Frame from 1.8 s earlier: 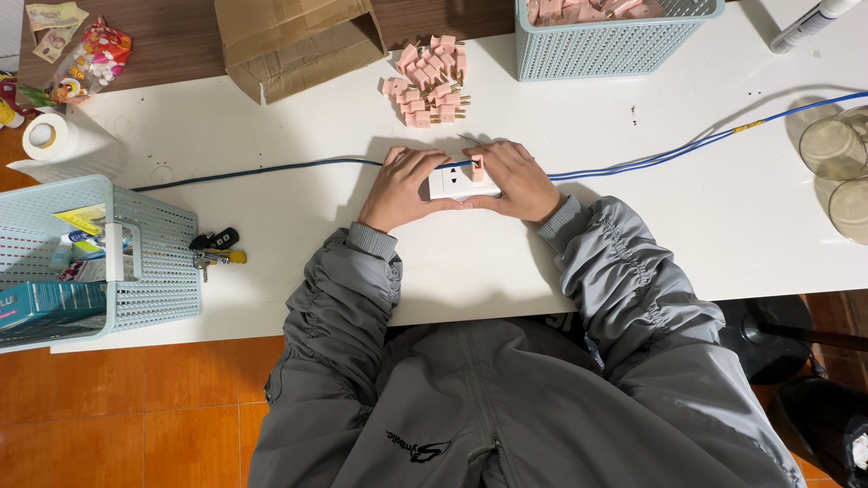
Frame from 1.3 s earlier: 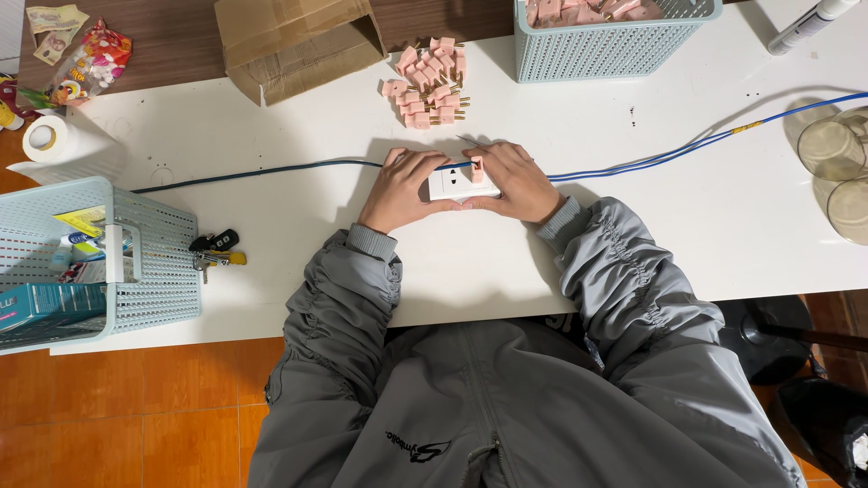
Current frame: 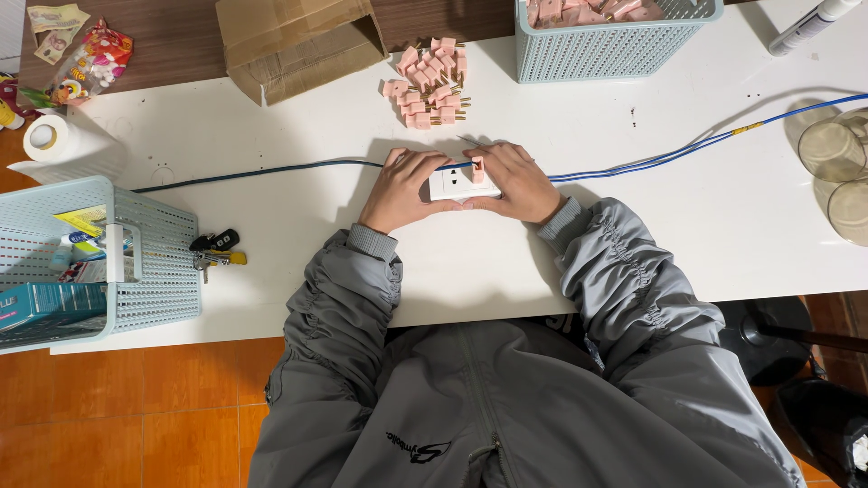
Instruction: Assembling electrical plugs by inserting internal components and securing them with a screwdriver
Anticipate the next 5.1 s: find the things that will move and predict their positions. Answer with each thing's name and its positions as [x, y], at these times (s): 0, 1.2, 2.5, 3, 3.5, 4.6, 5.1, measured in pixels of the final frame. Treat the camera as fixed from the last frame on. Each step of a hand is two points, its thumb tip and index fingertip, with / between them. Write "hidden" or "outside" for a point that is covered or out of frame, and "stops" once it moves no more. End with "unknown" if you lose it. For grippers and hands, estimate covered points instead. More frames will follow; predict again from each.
left hand: [461, 207]/[453, 160] [460, 205]/[453, 160] [461, 208]/[453, 160] [461, 208]/[453, 161] [460, 207]/[453, 161] [452, 410]/[589, 362] [420, 375]/[522, 371]

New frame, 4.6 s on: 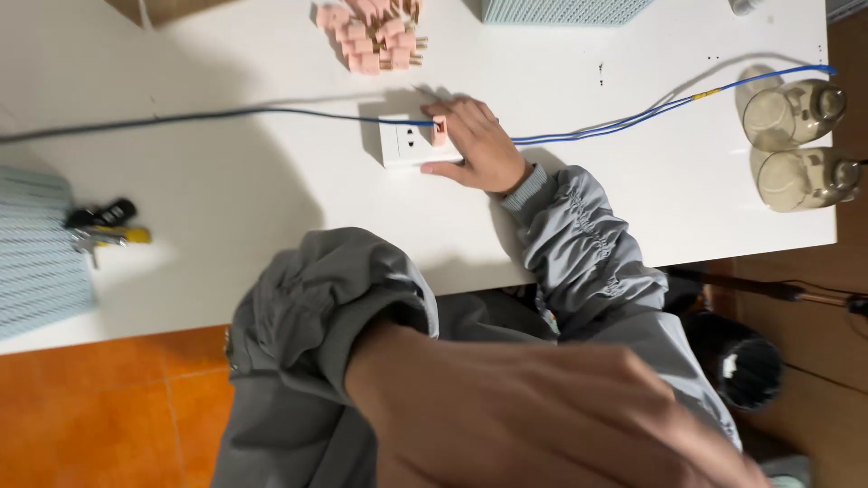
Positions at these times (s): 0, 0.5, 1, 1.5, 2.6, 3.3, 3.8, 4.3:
left hand: [437, 445]/[593, 381] [397, 410]/[526, 406] [385, 422]/[451, 432] outside outside outside outside outside

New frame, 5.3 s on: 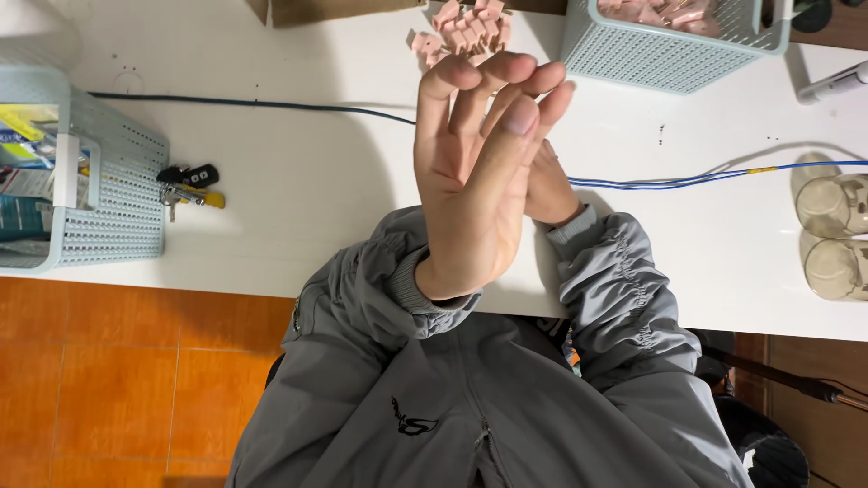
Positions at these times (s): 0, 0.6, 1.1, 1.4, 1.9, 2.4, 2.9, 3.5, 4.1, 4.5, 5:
left hand: [523, 117]/[488, 82] [550, 133]/[494, 108] [548, 133]/[488, 119] [546, 130]/[494, 104] [531, 126]/[485, 95] [518, 358]/[492, 328] [512, 459]/[483, 427] [531, 367]/[502, 350] [477, 320]/[442, 308] [509, 107]/[468, 86] [533, 196]/[454, 162]
right hand: [523, 161]/[544, 134] [530, 197]/[543, 168] [504, 167]/[511, 129] [501, 168]/[504, 127] [499, 178]/[500, 131] [483, 190]/[498, 136] [483, 192]/[495, 137] [481, 194]/[494, 137] [482, 191]/[495, 140] [489, 181]/[498, 144] [494, 178]/[498, 138]

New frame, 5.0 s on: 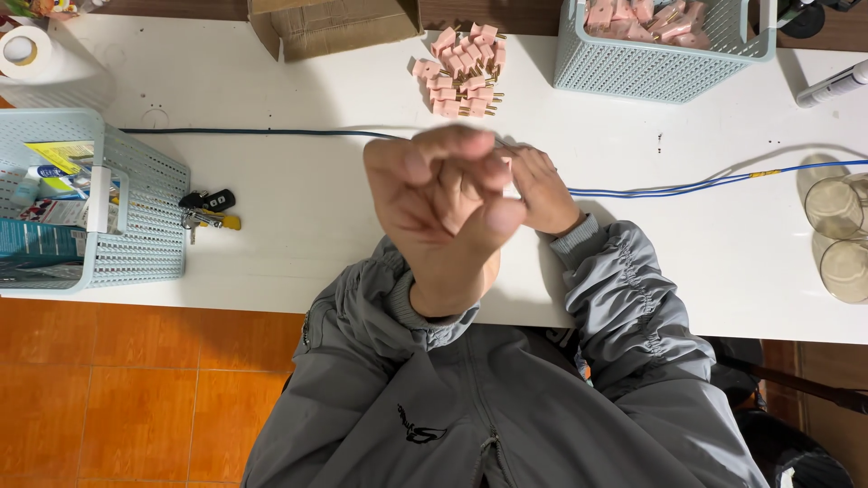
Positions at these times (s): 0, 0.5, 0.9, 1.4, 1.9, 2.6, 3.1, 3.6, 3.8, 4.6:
pink plug with blue cord: [503, 170] [503, 170] [503, 170] [503, 170] [503, 170] [507, 169] [507, 166] [509, 166] [514, 166] [459, 109]
white socket box with blue wires: [486, 178] [486, 178] [486, 178] [486, 178] [486, 178] [486, 178] [485, 174] [484, 176] [487, 175] [559, 123]
left hand: [511, 203]/[436, 175] [511, 281]/[428, 272] [517, 310]/[432, 307] [556, 454]/[505, 436] outside [493, 195]/[499, 124] [478, 196]/[482, 150] [478, 192]/[481, 148] [487, 194]/[486, 145] [405, 104]/[411, 107]
right hand: [493, 192]/[496, 153] [483, 204]/[494, 152] [482, 205]/[493, 153] [483, 205]/[491, 154] [481, 205]/[492, 149] [488, 184]/[496, 149] [492, 173]/[498, 160] [494, 173]/[497, 157] [499, 172]/[503, 150] [545, 150]/[576, 100]

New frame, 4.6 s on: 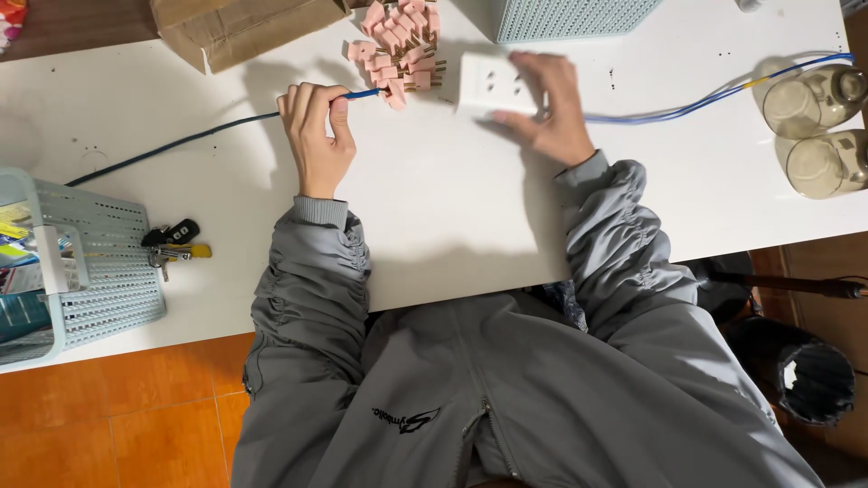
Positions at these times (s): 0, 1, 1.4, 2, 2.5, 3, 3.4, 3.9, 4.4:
pink plug with blue cord: [393, 94] [421, 99] [442, 121] [449, 139] [451, 126] [444, 150] [416, 150] [441, 164] [442, 169]
clear-handled screwdriver: [492, 125] [492, 125] [492, 125] [492, 125] [492, 125] [492, 125] [472, 118] [490, 115] [455, 143]
left hand: [338, 99]/[346, 100] [379, 118]/[382, 116] [390, 123]/[396, 126] [402, 145]/[404, 136] [398, 141]/[388, 139] [441, 161]/[438, 142] [417, 163]/[400, 149] [451, 177]/[437, 159] [452, 181]/[437, 161]
right hand: [494, 115]/[513, 57] [476, 131]/[490, 112] [463, 110]/[440, 98] [444, 133]/[441, 120] [444, 134]/[442, 112] [445, 167]/[440, 136] [481, 128]/[490, 119] [489, 115]/[489, 113] [464, 148]/[467, 123]

